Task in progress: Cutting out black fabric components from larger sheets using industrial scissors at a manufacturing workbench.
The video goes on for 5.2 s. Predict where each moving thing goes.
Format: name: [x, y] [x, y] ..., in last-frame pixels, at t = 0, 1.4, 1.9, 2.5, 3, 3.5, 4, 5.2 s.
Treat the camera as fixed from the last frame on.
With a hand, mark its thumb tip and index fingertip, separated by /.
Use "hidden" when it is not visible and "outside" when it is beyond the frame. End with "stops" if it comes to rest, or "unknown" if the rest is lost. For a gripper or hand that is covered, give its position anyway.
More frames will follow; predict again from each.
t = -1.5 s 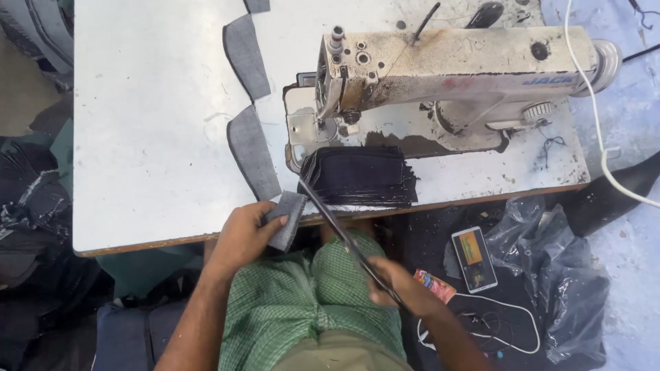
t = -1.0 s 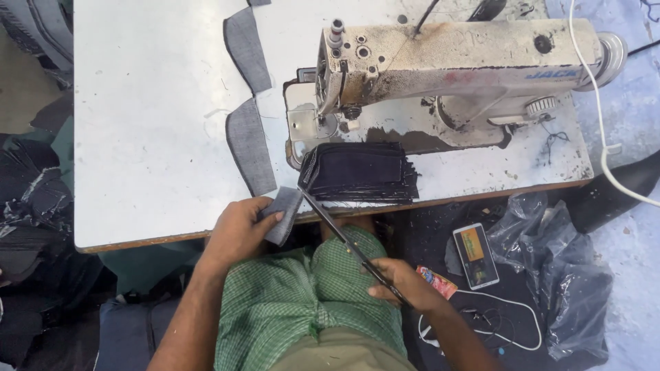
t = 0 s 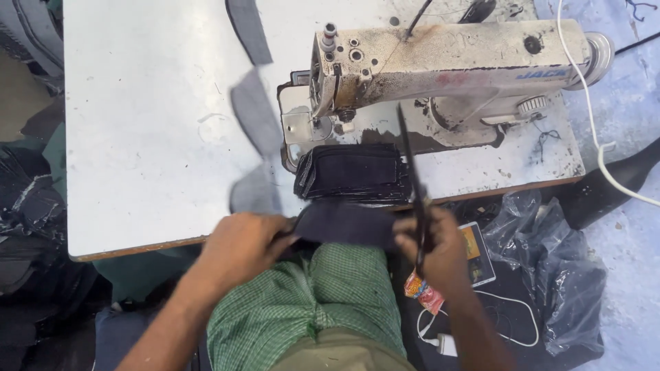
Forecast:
large black tailor's scissors: [418, 196] [334, 192] [345, 249] [347, 252] [344, 227] [430, 162] [374, 148] [314, 157]
curved dark denim piece: [345, 224] [350, 167] [350, 167] [350, 167] [350, 167] [350, 167] hidden hidden
curved dark denim piece: [256, 191] [281, 223] [279, 222] [277, 225] [300, 254] [361, 208] [347, 167] [358, 171]
curved dark denim piece: [255, 111] [244, 162] [244, 162] [244, 162] [244, 162] [259, 193] [260, 165] [278, 223]
curved dark denim piece: [247, 29] [241, 70] [241, 70] [241, 70] [241, 70] [253, 116] [253, 155] [253, 155]
curved dark denim piece: hidden [245, 15] [245, 15] [245, 15] [245, 15] [242, 36] [246, 66] [246, 66]
left hand: [291, 241]/[283, 236] [272, 221]/[273, 214] [269, 224]/[271, 218] [267, 225]/[267, 222] [287, 255]/[287, 254] [324, 238]/[307, 245] [310, 173]/[298, 187] [271, 221]/[268, 218]
right hand: [394, 242]/[412, 216] [334, 241]/[341, 206] [369, 294]/[359, 274] [369, 299]/[361, 273] [345, 283]/[348, 248] [392, 205]/[416, 186] [392, 169]/[401, 142] [326, 192]/[338, 163]

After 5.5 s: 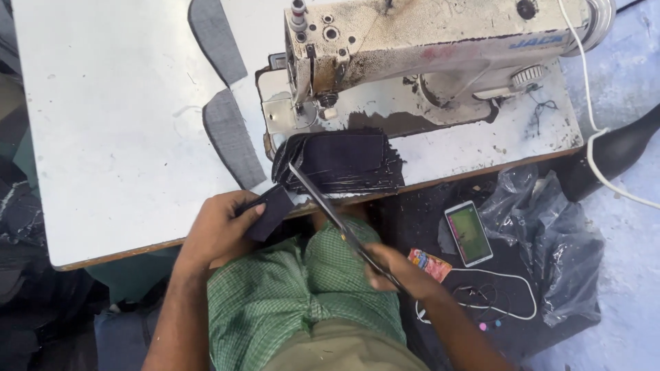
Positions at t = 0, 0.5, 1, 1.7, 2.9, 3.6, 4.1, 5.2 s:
large black tailor's scissors: [343, 233] [327, 229] [302, 209] [387, 163] [275, 133] [339, 235] [334, 236] [387, 117]
curved dark denim piece: [268, 211] [268, 209] [299, 244] [322, 212] [344, 150] [344, 150] [344, 150] hidden
curved dark denim piece: [232, 139] [232, 139] [247, 132] [235, 195] [261, 211] [264, 216] [261, 220] [335, 158]
curved dark denim piece: [217, 39] [217, 39] [230, 35] [233, 113] [229, 143] [220, 159] [220, 159] [288, 165]
curved dark denim piece: hidden hidden hidden [239, 21] [229, 36] [218, 58] [218, 58] [277, 74]
left hand: [262, 209]/[262, 204] [259, 210]/[257, 203] [287, 249]/[290, 238] [272, 240]/[261, 247] [261, 222]/[249, 220] [253, 220]/[257, 211] [251, 226]/[253, 217] [323, 198]/[306, 202]
right hand: [369, 281]/[359, 250] [352, 276]/[344, 256] [307, 261]/[312, 223] [360, 208]/[382, 179] [307, 159]/[313, 134] [360, 280]/[351, 253] [355, 283]/[346, 256] [376, 145]/[401, 125]

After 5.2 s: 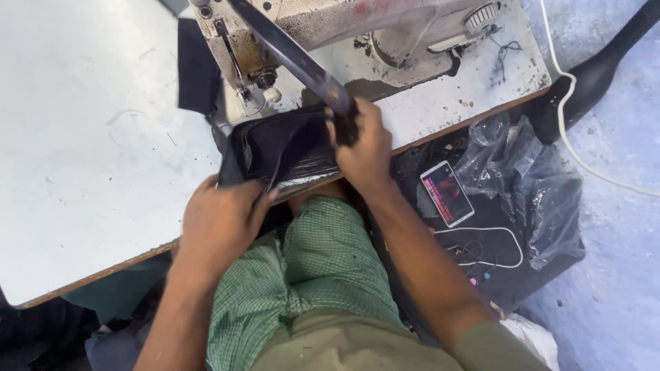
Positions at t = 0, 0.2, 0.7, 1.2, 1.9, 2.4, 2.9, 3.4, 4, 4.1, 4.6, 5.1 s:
large black tailor's scissors: [332, 93] [305, 95] [225, 134] [227, 128] [320, 234] [309, 222] [365, 151] [314, 91] [271, 133] [238, 131] [229, 128] [241, 133]
curved dark denim piece: [294, 144] [288, 138] [303, 133] [303, 133] [303, 133] [303, 133] [303, 133] hidden hidden hidden hidden hidden
curved dark denim piece: [229, 165] [218, 148] [205, 154] [216, 214] [197, 227] [201, 253] [269, 237] [260, 141] [236, 158] [254, 145] stops
curved dark denim piece: [196, 67] [193, 56] [196, 70] [169, 164] [156, 158] [156, 158] [179, 196] [209, 193] [235, 190] [236, 189] [218, 201] [200, 207]
curved dark denim piece: hidden hidden hidden [130, 39] [112, 57] [112, 57] [131, 98] [170, 100] [160, 94] [160, 94] [160, 94] [146, 153]
curved dark denim piece: hidden hidden hidden hidden hidden hidden [80, 8] outside [109, 1] [109, 1] [109, 1] [101, 40]
left hand: [274, 193]/[259, 200] [264, 161]/[254, 165] [241, 159]/[233, 182] [215, 229]/[209, 224] [204, 229]/[206, 215] [210, 253]/[215, 244] [235, 267]/[226, 264] [237, 154]/[232, 162] [229, 149]/[231, 173] [233, 151]/[232, 174] [229, 180]/[226, 181] [197, 211]/[202, 207]
right hand: [327, 125]/[349, 99] [321, 114]/[336, 93] [279, 156]/[265, 128] [257, 158]/[263, 125] [353, 281]/[342, 254] [329, 275]/[324, 242] [342, 210]/[356, 175] [319, 111]/[340, 89] [288, 141]/[290, 113] [262, 145]/[264, 114] [257, 149]/[255, 116] [269, 168]/[275, 126]

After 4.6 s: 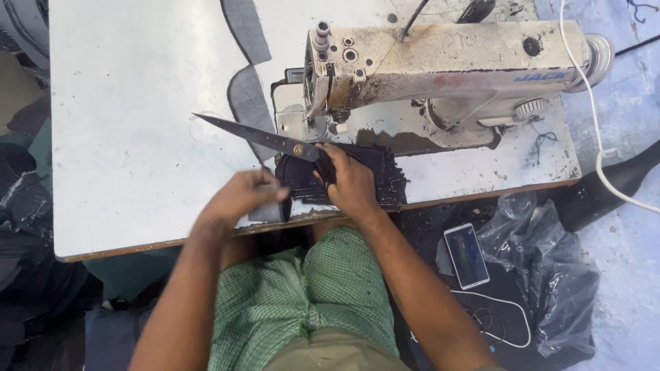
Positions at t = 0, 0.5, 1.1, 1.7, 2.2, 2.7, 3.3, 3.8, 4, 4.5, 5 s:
large black tailor's scissors: [298, 149] [307, 155] [329, 262] [325, 227] [339, 217] [380, 217] [407, 128] [374, 144] [322, 152] [301, 145] [333, 205]
curved dark denim piece: [268, 209] [255, 210] [253, 220] [283, 260] [302, 259] [315, 248] [353, 162] [338, 163] [322, 173] [355, 173] [355, 173]
curved dark denim piece: [251, 108] [227, 153] [224, 160] [233, 163] [249, 155] [220, 194] [264, 181] [252, 159] [252, 157] [251, 163] [269, 215]
curved dark denim piece: [245, 31] [231, 60] [230, 68] [229, 65] [237, 64] [231, 111] [256, 117] [246, 90] [246, 90] [246, 90] [232, 138]
curved dark denim piece: hidden hidden hidden hidden hidden [233, 34] [239, 27] [237, 12] [237, 12] [237, 12] [223, 44]
left hand: [286, 193]/[279, 193] [254, 213]/[256, 211] [250, 228]/[255, 225] [265, 272]/[286, 260] [292, 273]/[304, 257] [255, 253]/[257, 242] [325, 184]/[310, 196] [292, 163]/[283, 181] [292, 161]/[283, 189] [286, 176]/[280, 191] [264, 211]/[261, 207]
right hand: [315, 172]/[324, 145] [323, 191]/[337, 157] [351, 312]/[340, 284] [323, 286]/[329, 251] [322, 278]/[336, 246] [368, 266]/[384, 233] [393, 151]/[419, 137] [394, 169]/[395, 140] [343, 169]/[356, 146] [319, 169]/[327, 142] [338, 258]/[343, 218]

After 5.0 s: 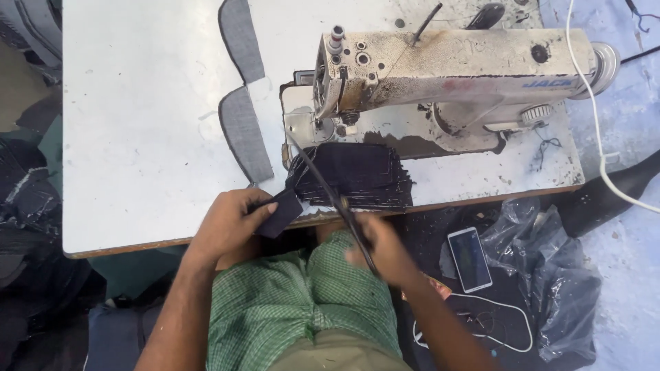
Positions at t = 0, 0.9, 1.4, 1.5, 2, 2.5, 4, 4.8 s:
large black tailor's scissors: [341, 204] [345, 256] [337, 269] [337, 267] [346, 245] [337, 229] [383, 181] [413, 177]
curved dark denim piece: [278, 211] [259, 189] [263, 193] [262, 194] [248, 191] [251, 252] [358, 161] [369, 156]
curved dark denim piece: [245, 134] [229, 120] [229, 120] [229, 120] [229, 120] [247, 176] [263, 166] [270, 172]
curved dark denim piece: [240, 39] [253, 47] [253, 47] [253, 47] [253, 47] [225, 77] [263, 98] [263, 98]
curved dark denim piece: hidden hidden hidden hidden hidden [219, 24] [262, 31] [262, 31]
left hand: [274, 208]/[271, 204] [251, 194]/[246, 189] [242, 192]/[237, 199] [240, 194]/[235, 200] [238, 196]/[231, 197] [300, 286]/[291, 280] [316, 171]/[294, 175] [315, 188]/[306, 175]
right hand: [344, 257]/[350, 217] [356, 307]/[354, 274] [358, 314]/[355, 277] [363, 310]/[355, 275] [342, 295]/[347, 266] [319, 282]/[331, 248] [372, 190]/[396, 173] [392, 187]/[418, 177]

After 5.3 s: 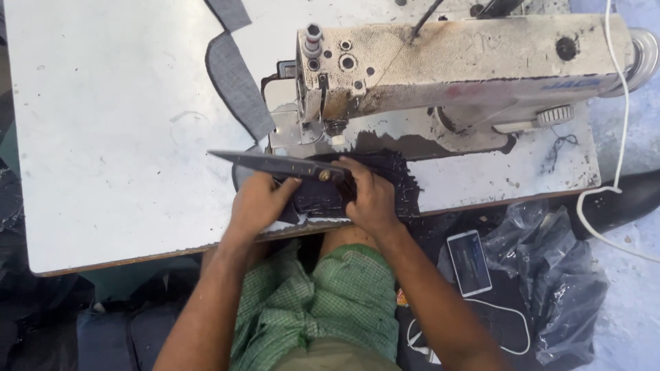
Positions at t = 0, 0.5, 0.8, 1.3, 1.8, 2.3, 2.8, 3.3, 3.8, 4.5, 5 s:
large black tailor's scissors: [324, 174] [331, 166] [364, 254] [352, 268] [350, 235] [477, 162] [338, 177] [305, 170] [369, 283] [348, 241] [428, 209]
curved dark denim piece: [245, 177] [273, 229] [273, 235] [270, 237] [305, 290] [355, 203] [341, 187] [360, 180] stops
curved dark denim piece: [237, 88] [231, 134] [231, 146] [231, 146] [251, 159] [264, 190] [258, 177] [279, 233] [278, 235] [297, 271] [336, 275]
curved dark denim piece: [227, 13] [220, 39] [223, 54] [223, 54] [225, 64] [264, 113] [262, 88] [241, 145] [248, 145] [265, 140] [240, 220]
curved dark denim piece: hidden hidden hidden hidden hidden [253, 31] [254, 16] [246, 42] [255, 51] [262, 44] [257, 114]
left hand: [293, 181]/[287, 176] [264, 231]/[263, 224] [266, 231]/[269, 225] [264, 233]/[268, 225] [299, 288]/[299, 282] [322, 230]/[305, 238] [304, 183]/[292, 201] [273, 231]/[268, 223] [271, 233]/[272, 226] [286, 275]/[289, 274] [282, 302]/[263, 301]
right hand: [356, 192]/[345, 161] [339, 190]/[352, 156] [378, 320]/[368, 275] [375, 322]/[361, 293] [332, 291]/[344, 257] [423, 188]/[460, 175] [339, 188]/[358, 166] [319, 194]/[328, 160] [393, 338]/[375, 300] [335, 298]/[344, 257] [393, 252]/[416, 225]

